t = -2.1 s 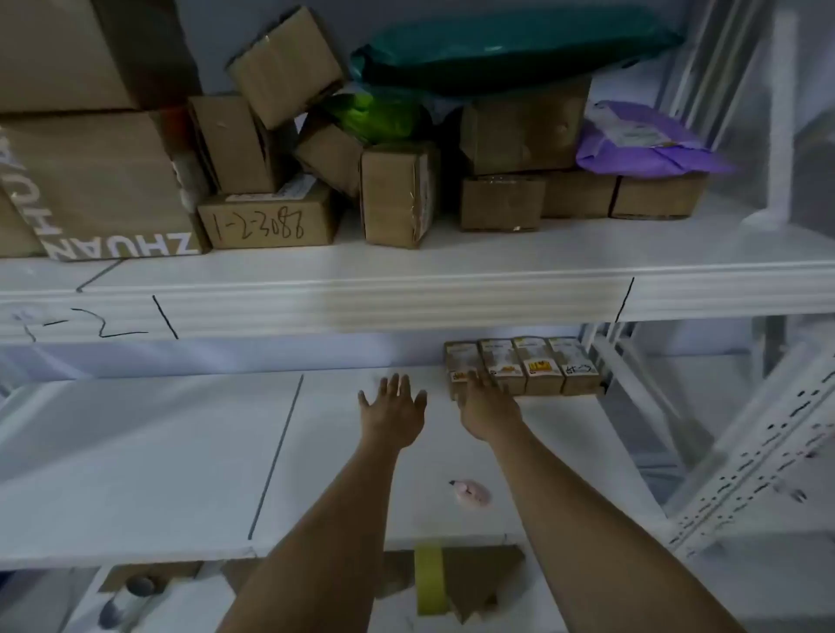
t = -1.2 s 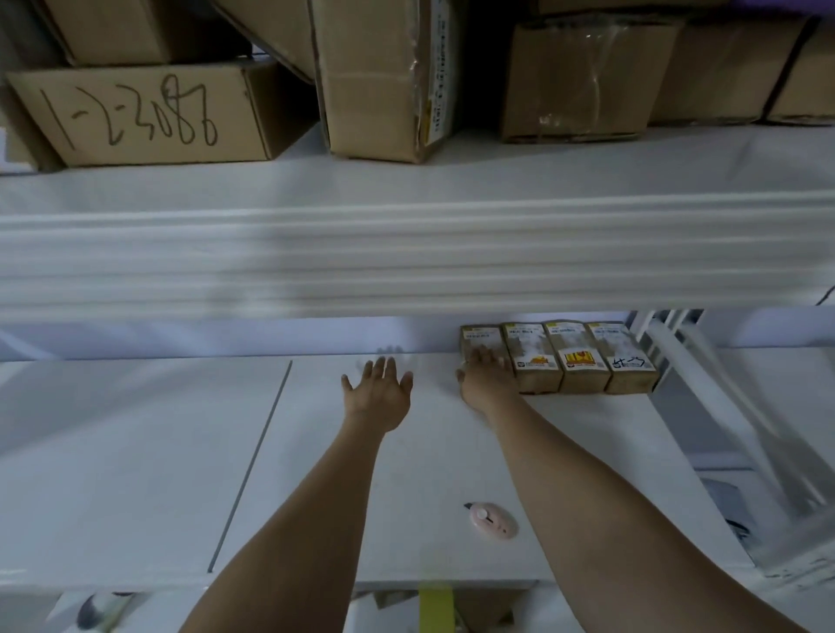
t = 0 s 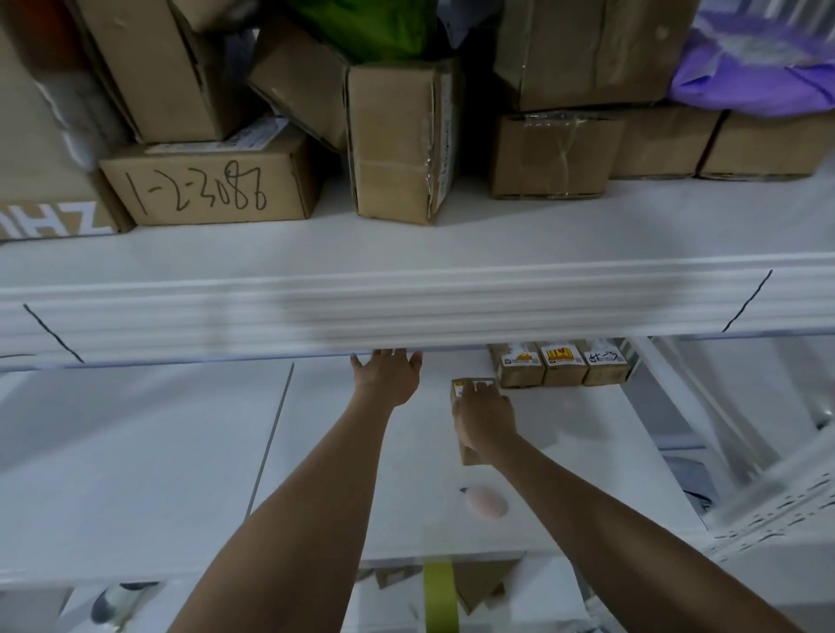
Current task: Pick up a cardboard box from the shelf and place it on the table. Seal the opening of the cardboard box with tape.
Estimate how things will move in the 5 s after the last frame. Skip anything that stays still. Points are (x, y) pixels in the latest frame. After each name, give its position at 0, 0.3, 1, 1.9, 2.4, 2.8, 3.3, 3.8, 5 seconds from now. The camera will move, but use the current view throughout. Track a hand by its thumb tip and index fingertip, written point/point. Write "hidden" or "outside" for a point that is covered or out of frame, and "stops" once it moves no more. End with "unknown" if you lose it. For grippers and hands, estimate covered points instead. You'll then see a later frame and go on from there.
small brown cardboard box: (472, 418) (473, 419) (445, 413) (343, 451) (336, 476) (353, 483) (350, 491) stops
left hand: (414, 354)/(399, 339) (404, 367)/(388, 351) (351, 382)/(338, 368) (300, 425)/(323, 449) (321, 451)/(320, 437) (331, 481)/(330, 462) (333, 487)/(329, 472) (332, 490)/(324, 475) (422, 585)/(424, 595)
right hand: (459, 401)/(470, 387) (454, 395)/(472, 366) (429, 399)/(437, 371) (365, 427)/(342, 428) (347, 446)/(345, 452) (367, 481)/(365, 482) (367, 489)/(365, 498) (369, 490)/(366, 495) (479, 492)/(490, 488)

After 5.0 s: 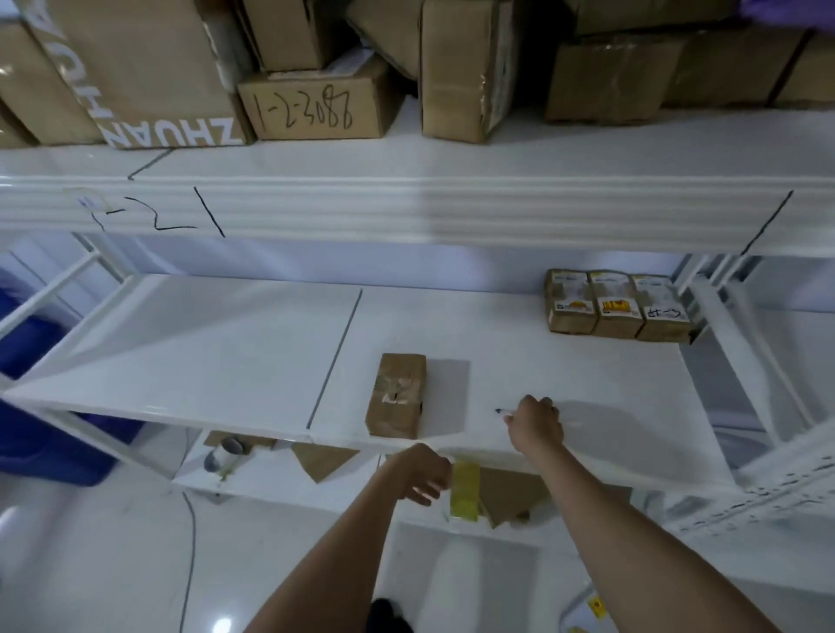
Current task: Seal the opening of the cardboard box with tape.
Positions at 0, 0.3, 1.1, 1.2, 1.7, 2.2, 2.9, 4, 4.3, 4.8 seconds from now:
small pink box cutter: (514, 416) (513, 417) (508, 447) (506, 449) (501, 457) (500, 460) (495, 466) (487, 466) (483, 470) (467, 505)
yellowish tape roll: (466, 489) (466, 489) (469, 501) (471, 501) (468, 521) (472, 517) (463, 533) (459, 562) (461, 567) (447, 586)
left hand: (450, 471)/(450, 478) (461, 474)/(462, 477) (470, 478)/(472, 480) (470, 479)/(472, 481) (471, 493)/(467, 505) (479, 500)/(478, 494) (479, 506)/(466, 502) (466, 535)/(466, 540) (471, 551)/(470, 544) (452, 558)/(455, 557)
right hand: (510, 413)/(522, 413) (511, 415)/(521, 412) (501, 443)/(511, 468) (500, 447)/(509, 465) (498, 453)/(498, 468) (495, 457)/(494, 469) (490, 462)/(490, 470) (483, 466)/(484, 469) (481, 469)/(480, 472) (462, 501)/(459, 512)

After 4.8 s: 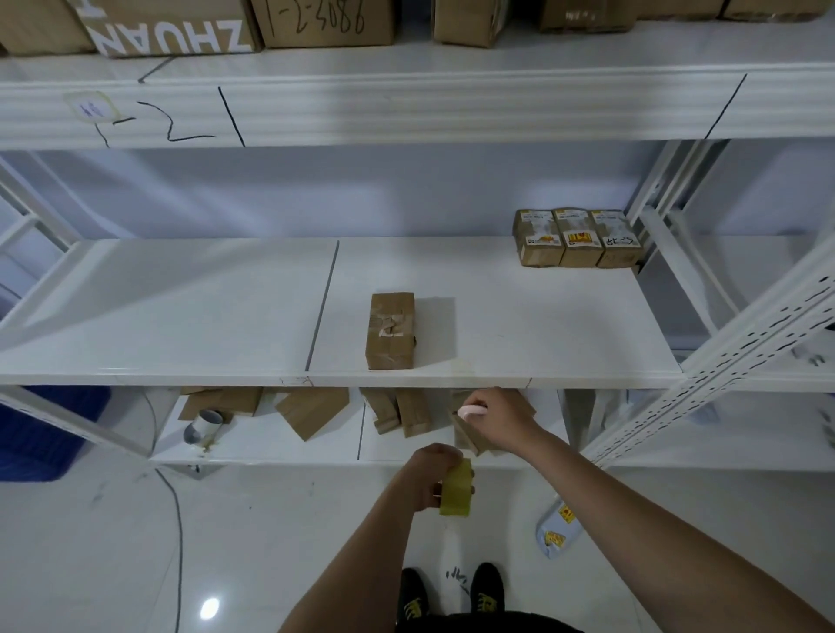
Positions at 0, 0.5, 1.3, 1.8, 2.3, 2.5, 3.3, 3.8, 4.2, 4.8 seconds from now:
small pink box cutter: (471, 411) (464, 431) (468, 435) (489, 438) (494, 427) (502, 405) (512, 360) stops
yellowish tape roll: (455, 487) (464, 487) (464, 487) (461, 489) (449, 500) (455, 485) (469, 386) (503, 394) (573, 412) (630, 417)
left hand: (461, 459)/(462, 458) (468, 455)/(467, 461) (466, 453)/(467, 461) (466, 456)/(463, 464) (464, 466)/(454, 468) (461, 448)/(457, 455) (460, 347)/(470, 354) (499, 356)/(511, 361) (595, 406)/(585, 390) (646, 400)/(635, 396)
right hand: (466, 409)/(464, 418) (461, 431)/(458, 442) (471, 437)/(465, 438) (495, 439)/(493, 441) (504, 425)/(497, 427) (502, 406)/(499, 409) (513, 356)/(515, 360) (510, 344)/(512, 350) (591, 378)/(585, 376) (640, 366)/(634, 368)

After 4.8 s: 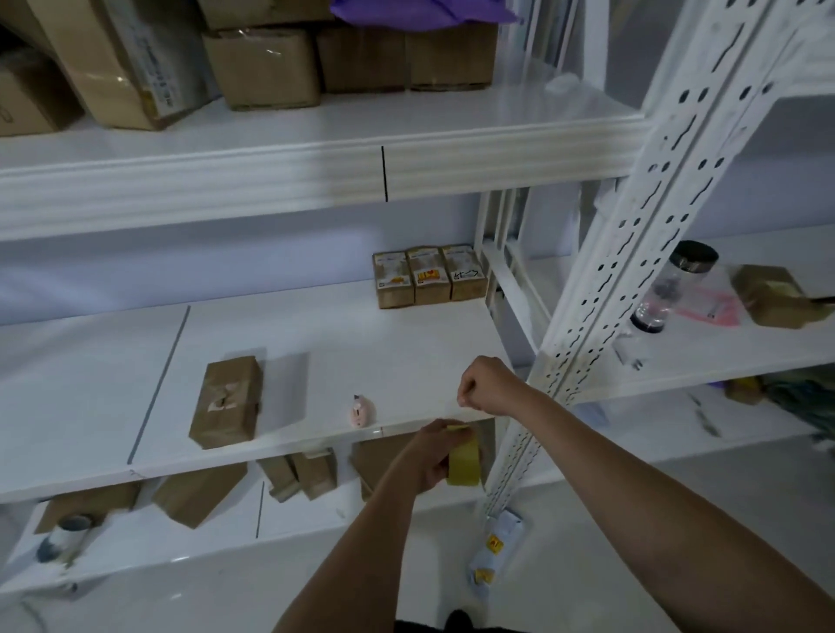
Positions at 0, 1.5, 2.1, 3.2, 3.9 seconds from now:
left hand: (474, 436)/(469, 432) (447, 417)/(445, 409) (452, 425)/(447, 412) (460, 430)/(448, 420) (463, 424)/(464, 423)
right hand: (467, 402)/(462, 404) (455, 398)/(457, 391) (457, 397)/(464, 391) (462, 418)/(469, 415) (455, 398)/(450, 394)

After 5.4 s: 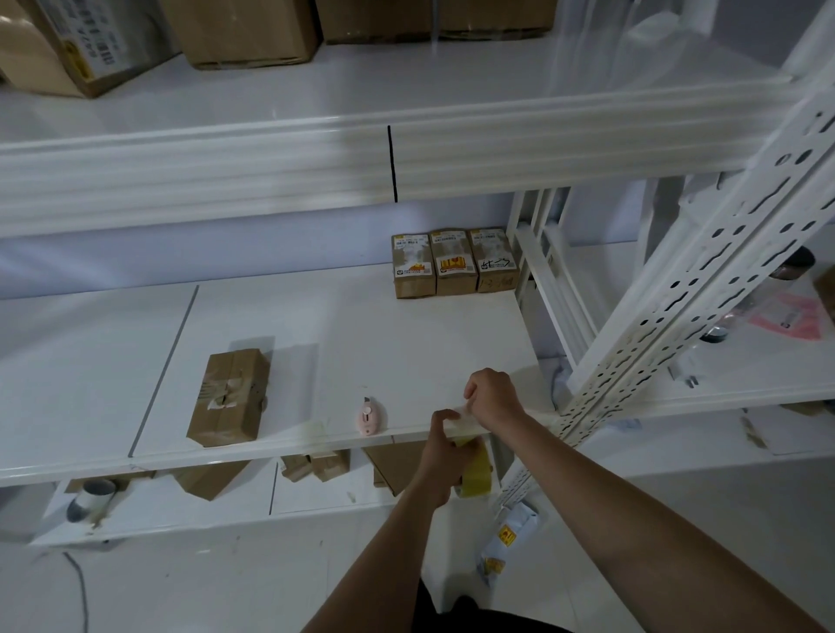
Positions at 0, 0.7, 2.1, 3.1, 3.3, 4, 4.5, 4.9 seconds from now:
strip of clear tape: hidden hidden hidden hidden hidden (292, 435) (258, 437) (228, 425)
left hand: (479, 443)/(462, 421) (476, 448)/(446, 434) (265, 484)/(274, 474) (260, 477)/(271, 470) (257, 480)/(280, 438) (268, 476)/(289, 426) (279, 461)/(293, 435) (234, 397)/(269, 407)
right hand: (475, 404)/(468, 398) (494, 404)/(496, 397) (302, 462)/(313, 468) (316, 467)/(313, 466) (319, 466)/(311, 466) (297, 431)/(296, 425) (269, 413)/(269, 409) (233, 406)/(236, 396)

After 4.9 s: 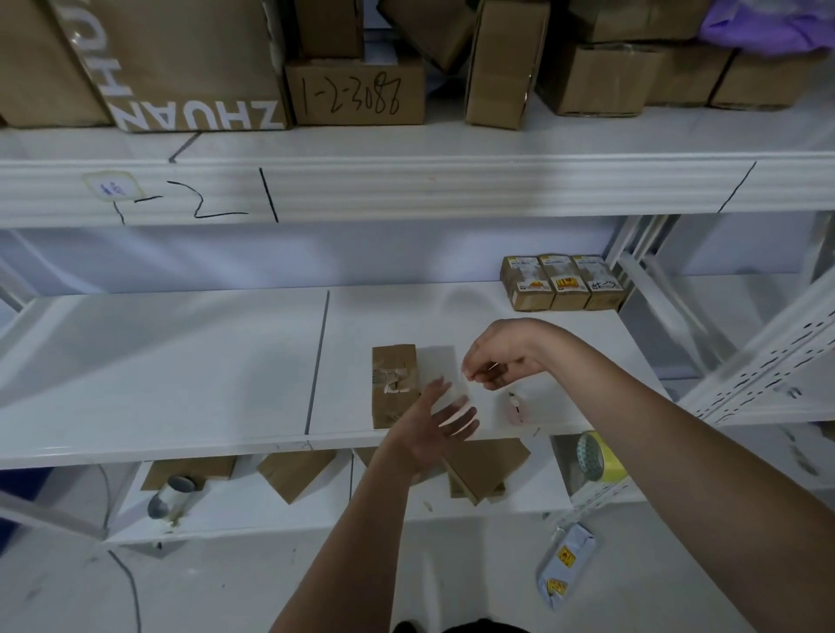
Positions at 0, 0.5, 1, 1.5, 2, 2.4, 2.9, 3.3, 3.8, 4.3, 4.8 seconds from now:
strip of clear tape: (462, 394) (435, 379) (416, 365) (401, 369) (395, 374) (395, 373) (395, 376) (396, 379) stops
left hand: (446, 376)/(459, 389) (415, 386)/(418, 390) (377, 373)/(382, 370) (363, 377)/(364, 378) (355, 376)/(356, 377) (359, 377)/(358, 380) (360, 377)/(357, 384) (361, 379)/(356, 387) (363, 382)/(357, 390) (371, 388)/(361, 395) (374, 390)/(367, 396)
right hand: (469, 378)/(465, 371) (467, 373)/(464, 370) (445, 363)/(450, 363) (433, 366)/(435, 369) (431, 372)/(432, 377) (430, 369)/(435, 374) (431, 371)/(435, 378) (431, 376)/(435, 382) (431, 380)/(433, 388) (427, 384)/(429, 391) (429, 389)/(427, 393)

